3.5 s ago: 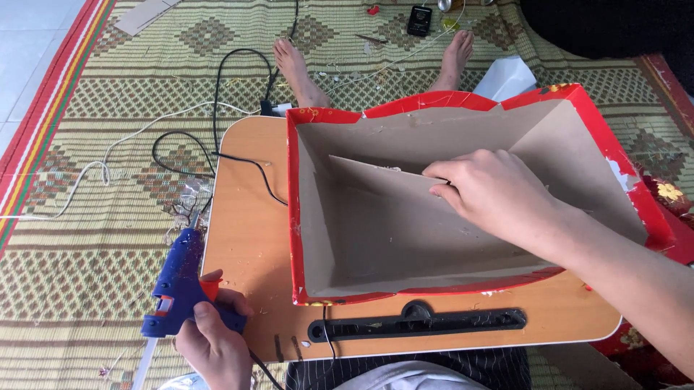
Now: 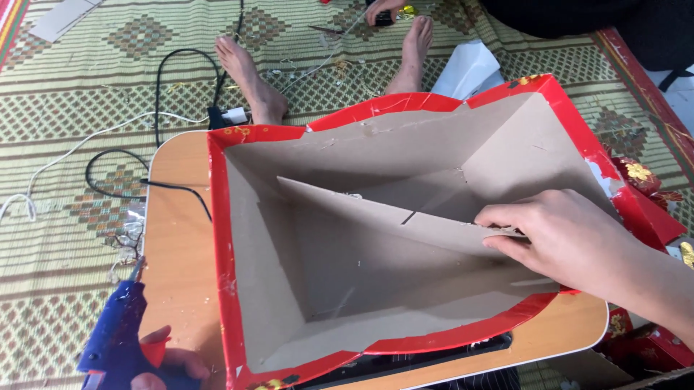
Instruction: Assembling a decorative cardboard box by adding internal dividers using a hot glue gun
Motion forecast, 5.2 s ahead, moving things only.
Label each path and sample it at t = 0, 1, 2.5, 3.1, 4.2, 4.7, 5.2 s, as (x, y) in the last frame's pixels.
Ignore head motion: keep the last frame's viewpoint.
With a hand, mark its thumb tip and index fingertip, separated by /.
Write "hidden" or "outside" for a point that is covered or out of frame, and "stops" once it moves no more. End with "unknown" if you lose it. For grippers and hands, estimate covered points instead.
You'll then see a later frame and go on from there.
blue hot glue gun: (115, 338) (135, 342) stops
slotted cardboard divider: (403, 230) (363, 220) (361, 213) stops
left hand: (151, 370)/(128, 301) (155, 366)/(174, 329) stops
right hand: (495, 242)/(490, 233) (380, 213)/(391, 212) (375, 205)/(385, 202) stops

